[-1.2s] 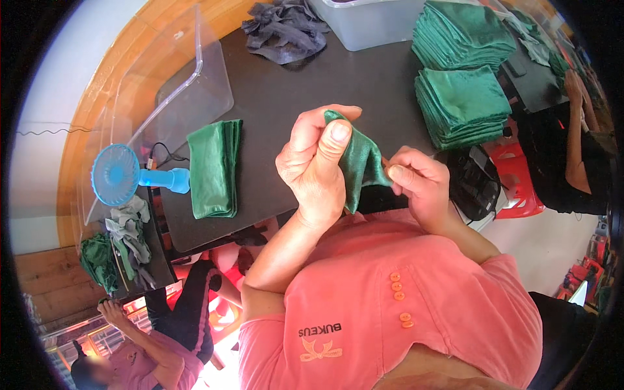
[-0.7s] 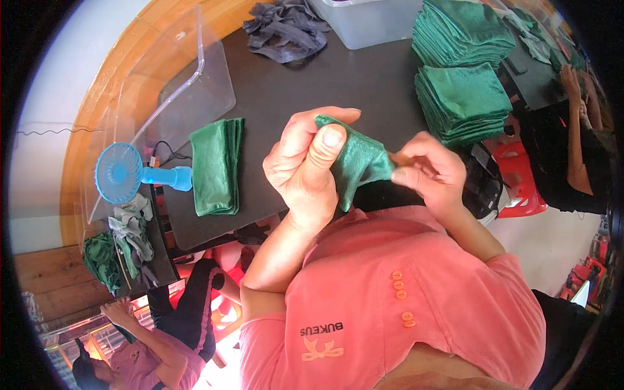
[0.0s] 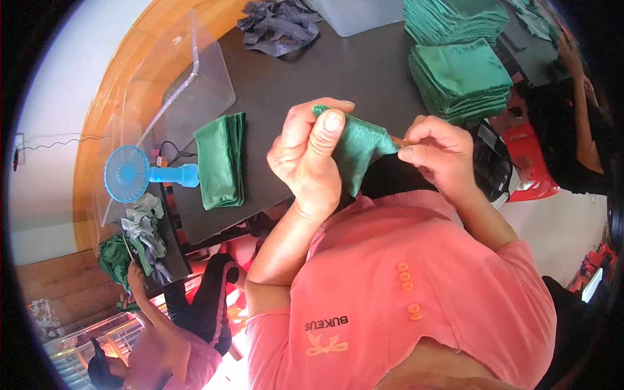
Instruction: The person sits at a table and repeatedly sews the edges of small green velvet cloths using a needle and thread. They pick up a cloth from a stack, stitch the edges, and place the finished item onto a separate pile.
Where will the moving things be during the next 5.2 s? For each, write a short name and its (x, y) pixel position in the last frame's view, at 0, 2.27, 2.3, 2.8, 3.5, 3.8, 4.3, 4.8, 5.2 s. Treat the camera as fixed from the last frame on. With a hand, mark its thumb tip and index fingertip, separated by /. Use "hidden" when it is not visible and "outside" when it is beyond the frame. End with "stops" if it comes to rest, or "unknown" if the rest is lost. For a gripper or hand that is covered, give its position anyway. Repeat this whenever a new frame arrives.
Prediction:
green velvet cloth: (359, 148) (355, 129) (357, 129) (365, 131) (363, 136) (370, 142) (384, 127) (405, 175) (450, 113)
thin brown wooden stick: (399, 142) (402, 136) (403, 137) (403, 135) (393, 148) (400, 145) (413, 136) (428, 171) (541, 111)
left hand: (332, 109)/(339, 107) (332, 112)/(328, 98) (333, 114)/(328, 99) (341, 114)/(332, 98) (354, 118)/(346, 106) (358, 120)/(353, 110) (367, 109)/(356, 96) (414, 147)/(408, 128) (390, 77)/(392, 77)
right hand: (404, 153)/(410, 149) (413, 145)/(415, 144) (414, 146)/(416, 145) (409, 144)/(413, 143) (402, 150)/(404, 161) (406, 149)/(410, 151) (419, 147)/(425, 147) (403, 188)/(396, 156) (492, 112)/(493, 99)

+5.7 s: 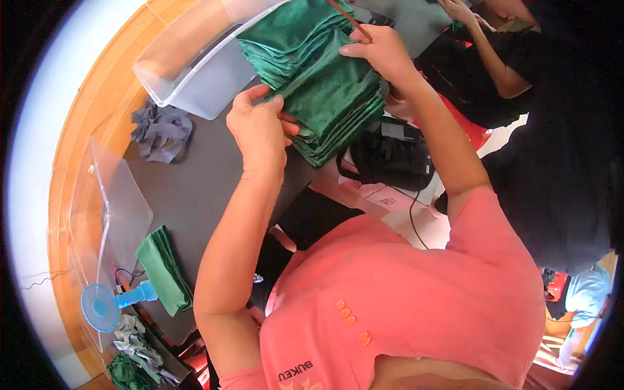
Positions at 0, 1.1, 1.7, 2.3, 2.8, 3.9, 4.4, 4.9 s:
green velvet cloth: (162, 271) (162, 271) (162, 271) (157, 263) (156, 266) (183, 247) (227, 237) (246, 230)
thin brown wooden stick: (355, 23) (332, 83) (277, 153) (220, 242) (215, 272) (235, 229) hidden hidden
left hand: (278, 99)/(268, 91) (320, 119)/(313, 106) (325, 145)/(313, 113) (170, 269)/(169, 271) (168, 272)/(170, 273) (169, 244)/(153, 231) (231, 219)/(207, 214) (239, 209)/(215, 213)
right hand: (341, 50)/(354, 42) (348, 65)/(341, 58) (355, 71)/(342, 59) (243, 246)/(255, 256) (218, 273)/(208, 267) (245, 226)/(240, 227) (283, 216)/(285, 215) (307, 209)/(299, 201)

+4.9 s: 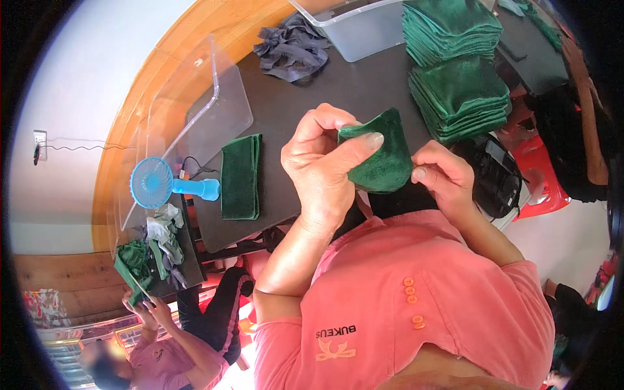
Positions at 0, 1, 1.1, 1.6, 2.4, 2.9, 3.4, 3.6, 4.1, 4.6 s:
green velvet cloth: (378, 156) (386, 154) (385, 159) (372, 150) (369, 173) (362, 173) (359, 180) (360, 182) (368, 183) (373, 184)
thin brown wooden stick: hidden hidden (416, 158) (415, 160) (401, 175) (399, 180) (396, 190) (396, 193) (401, 190) (402, 192)
left hand: (376, 138)/(355, 129) (399, 144)/(390, 140) (388, 140)/(379, 136) (353, 146)/(342, 130) (352, 159)/(350, 142) (344, 166)/(342, 152) (339, 176)/(338, 161) (342, 177)/(340, 164) (351, 179)/(346, 160) (361, 181)/(355, 163)
right hand: (416, 175)/(413, 164) (418, 172)/(416, 164) (420, 171)/(419, 165) (424, 166)/(421, 163) (412, 182)/(409, 187) (410, 185)/(408, 185) (405, 197)/(403, 205) (407, 196)/(404, 206) (408, 197)/(411, 198) (410, 200)/(410, 203)

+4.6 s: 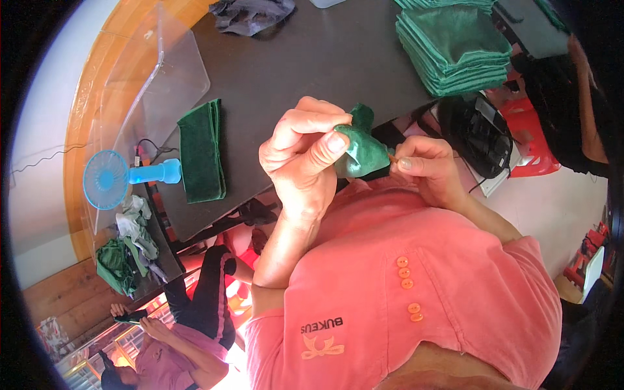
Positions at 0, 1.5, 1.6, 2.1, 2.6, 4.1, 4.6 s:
green velvet cloth: (364, 148) (363, 141) (363, 141) (367, 142) (374, 143) (371, 137) (363, 143)
thin brown wooden stick: (392, 153) (397, 149) (397, 147) (402, 143) (408, 140) (404, 142) (395, 147)
left hand: (346, 145)/(337, 121) (334, 122)/(343, 113) (334, 123)/(341, 113) (345, 129)/(349, 120) (347, 126)/(355, 117) (349, 109)/(353, 101) (341, 109)/(342, 99)
right hand: (402, 163)/(402, 166) (411, 157)/(408, 160) (411, 157)/(409, 158) (413, 155)/(416, 150) (419, 149)/(422, 146) (414, 150)/(415, 149) (407, 151)/(407, 164)

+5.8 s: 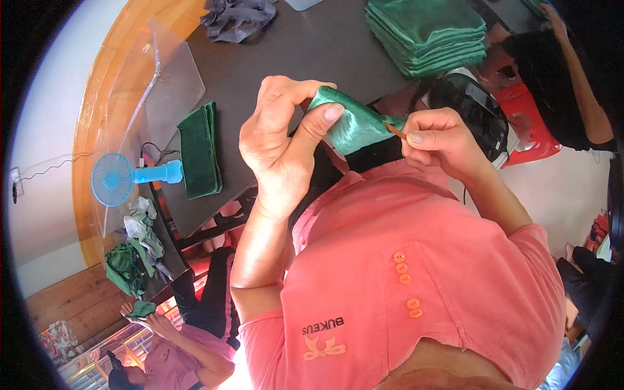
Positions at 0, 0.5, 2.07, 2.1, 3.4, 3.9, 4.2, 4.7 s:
green velvet cloth: (353, 123) (344, 143) (325, 115) (326, 115) (322, 120) (315, 109) (324, 115) (326, 112)
thin brown wooden stick: (396, 132) (397, 139) hidden hidden hidden (372, 117) stops
left hand: (338, 105)/(326, 92) (331, 100)/(318, 96) (280, 115)/(241, 102) (281, 112)/(244, 97) (314, 102)/(299, 98) (299, 102)/(282, 75) (299, 96)/(295, 78) (300, 102)/(285, 93)
right hand: (411, 135)/(414, 149) (413, 152)/(413, 159) (365, 128)/(362, 137) (365, 128)/(362, 138) (372, 136)/(374, 140) (387, 123)/(384, 130) (391, 123)/(388, 129) (387, 123)/(389, 119)

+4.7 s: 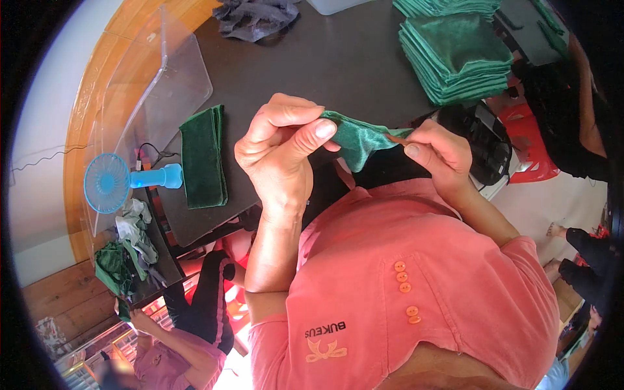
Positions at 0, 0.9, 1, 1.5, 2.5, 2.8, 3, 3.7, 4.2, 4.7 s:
green velvet cloth: (359, 138) (358, 144) (356, 144) (364, 146) (434, 160) (414, 177) (413, 171) (473, 43) (469, 48) (458, 46)
thin brown wooden stick: (396, 139) (390, 153) (387, 158) (390, 153) (409, 134) (453, 135) (456, 135) (525, 29) (471, 40) (488, 45)
left hand: (331, 123)/(317, 111) (331, 120)/(328, 109) (333, 119)/(330, 109) (342, 117)/(342, 111) (414, 151)/(408, 137) (420, 153)/(411, 138) (427, 148)/(417, 135) (418, 15)/(409, 16) (437, 46)/(427, 17) (424, 78)/(409, 46)
right hand: (409, 149)/(410, 145) (399, 158)/(399, 163) (398, 162)/(398, 172) (399, 152)/(403, 163) (411, 160)/(405, 123) (439, 186)/(415, 140) (436, 195)/(414, 148) (504, 26)/(511, 33) (486, 37)/(481, 24) (504, 46)/(496, 27)

